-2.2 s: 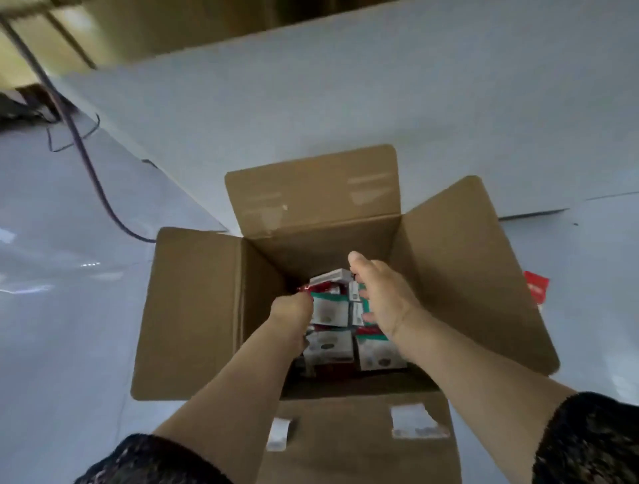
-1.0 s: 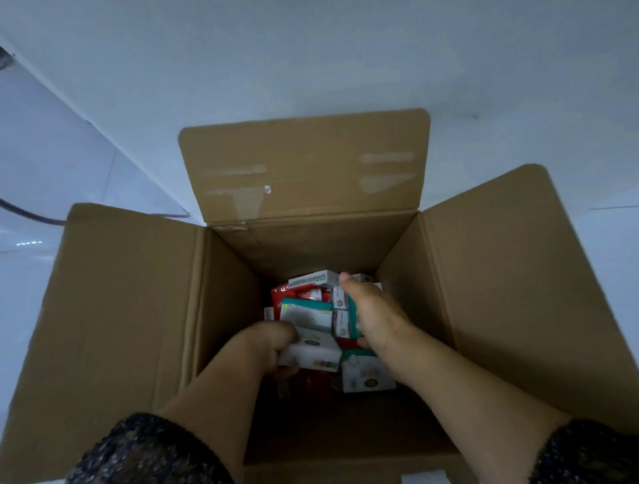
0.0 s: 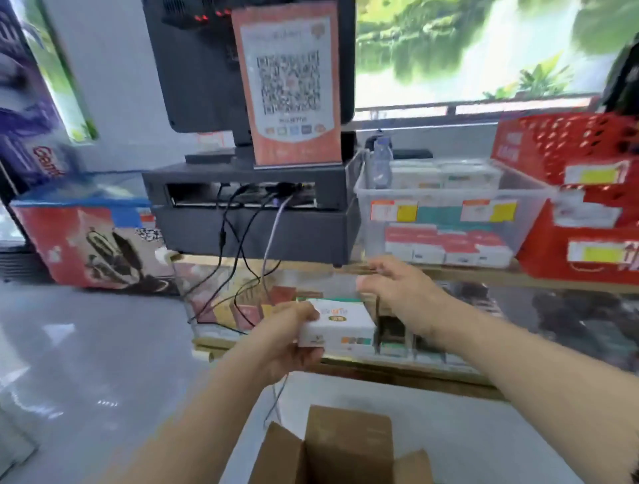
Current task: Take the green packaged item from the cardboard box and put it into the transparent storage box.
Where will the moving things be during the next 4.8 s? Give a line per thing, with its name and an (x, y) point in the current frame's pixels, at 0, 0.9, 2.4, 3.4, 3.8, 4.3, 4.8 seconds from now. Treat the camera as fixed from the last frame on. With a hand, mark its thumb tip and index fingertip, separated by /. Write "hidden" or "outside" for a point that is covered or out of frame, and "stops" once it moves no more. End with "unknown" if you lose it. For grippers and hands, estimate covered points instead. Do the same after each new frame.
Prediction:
white and green tissue pack: (337, 325) (504, 29) (452, 152) (463, 151) stops
left hand: (320, 317)/(317, 314) (381, 38)/(391, 53) (404, 89)/(409, 97) (390, 103)/(396, 108) (367, 174)/(378, 175) (342, 417)/(350, 423) (330, 478)/outside
right hand: (352, 276)/(356, 260) (526, 40)/(532, 16) (468, 152)/(460, 143) (455, 85)/(445, 98) (419, 103)/(412, 124) (371, 373)/(363, 380) (359, 471)/outside

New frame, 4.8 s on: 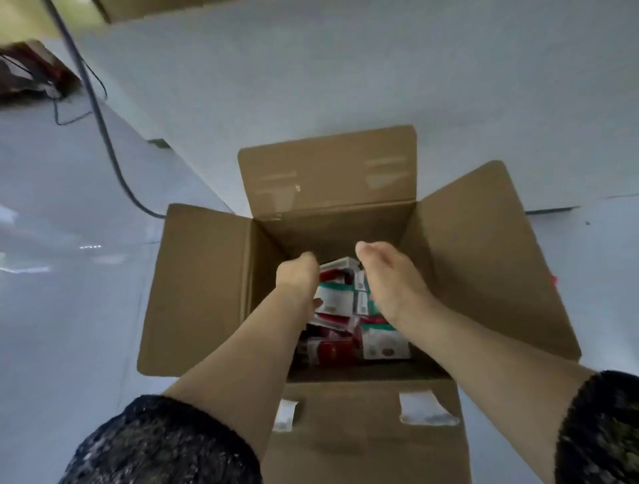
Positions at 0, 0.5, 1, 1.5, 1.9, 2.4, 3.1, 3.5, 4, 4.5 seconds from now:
white and green tissue pack: (334, 299) (336, 290) (339, 277) (277, 214) hidden hidden hidden hidden hidden hidden
left hand: (311, 258)/(312, 264) (334, 285)/(332, 290) (344, 281)/(333, 281) (298, 226)/(286, 224) unknown
right hand: (360, 237)/(356, 261) (356, 256)/(352, 267) (355, 252)/(349, 265) (347, 121)/(342, 169) unknown

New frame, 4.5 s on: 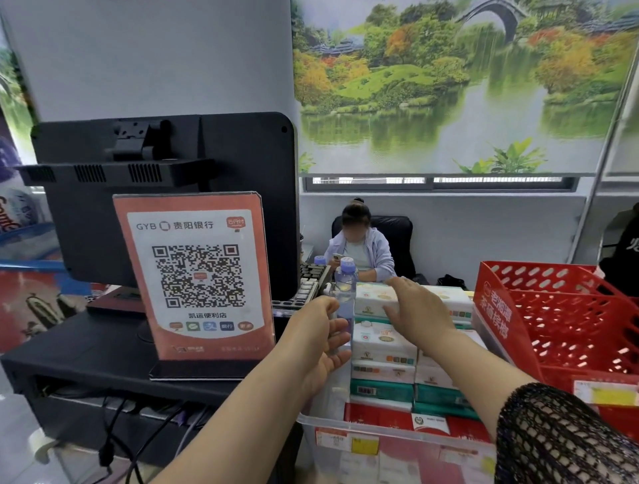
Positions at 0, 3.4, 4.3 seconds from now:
white and green tissue pack: hidden outside (392, 390)
left hand: (335, 304)/(348, 309) outside outside
right hand: (384, 304)/(382, 276) outside outside

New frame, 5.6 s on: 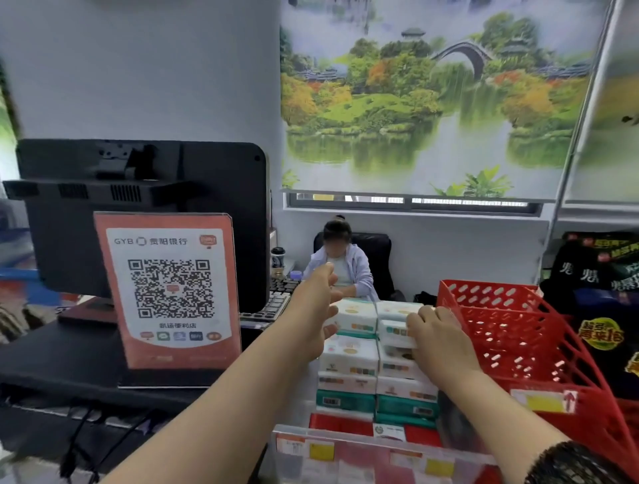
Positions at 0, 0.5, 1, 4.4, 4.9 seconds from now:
left hand: (329, 268)/(339, 280) (340, 280)/(356, 292) (338, 285)/(350, 297) outside outside
right hand: (416, 335)/(406, 318) (411, 344)/(403, 329) (392, 327)/(407, 300) outside outside

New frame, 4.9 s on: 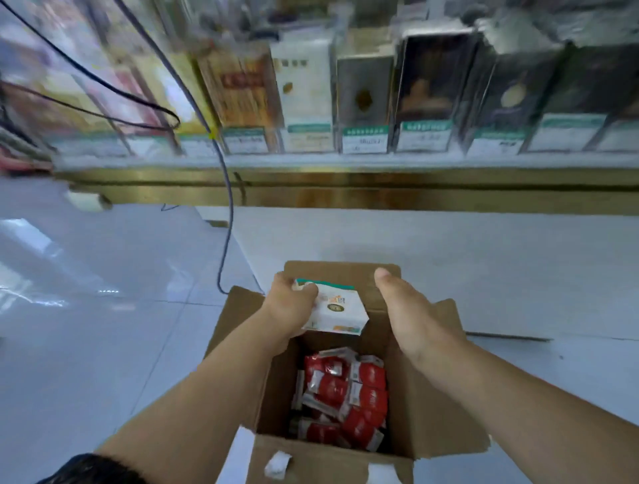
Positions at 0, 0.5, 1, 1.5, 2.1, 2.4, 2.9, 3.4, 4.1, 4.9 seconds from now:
white and green tissue pack: (332, 307) hidden hidden hidden outside outside outside outside stops

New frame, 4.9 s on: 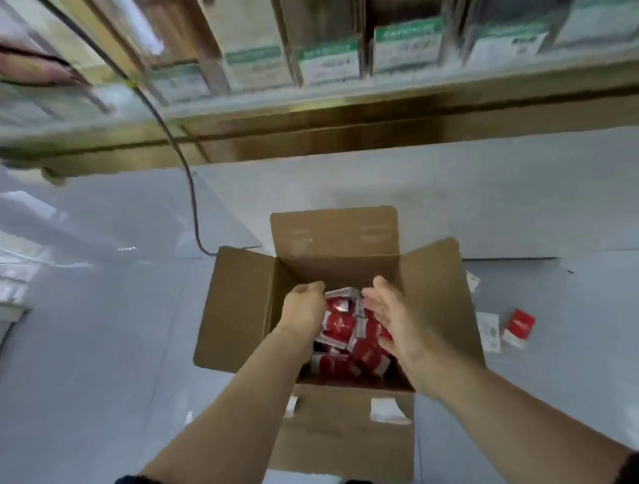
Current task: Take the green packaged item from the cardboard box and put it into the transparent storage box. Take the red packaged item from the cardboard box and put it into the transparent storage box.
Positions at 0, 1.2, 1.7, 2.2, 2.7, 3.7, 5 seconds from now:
red and white tissue pack: (333, 365) (339, 362) (330, 324) (292, 242) hidden hidden hidden
left hand: (320, 283)/(326, 287) (331, 368)/(327, 361) (328, 325)/(331, 326) (296, 229)/(285, 221) unknown
right hand: (372, 280)/(351, 294) (357, 295)/(352, 309) (347, 279)/(346, 294) (303, 210)/(301, 189) unknown

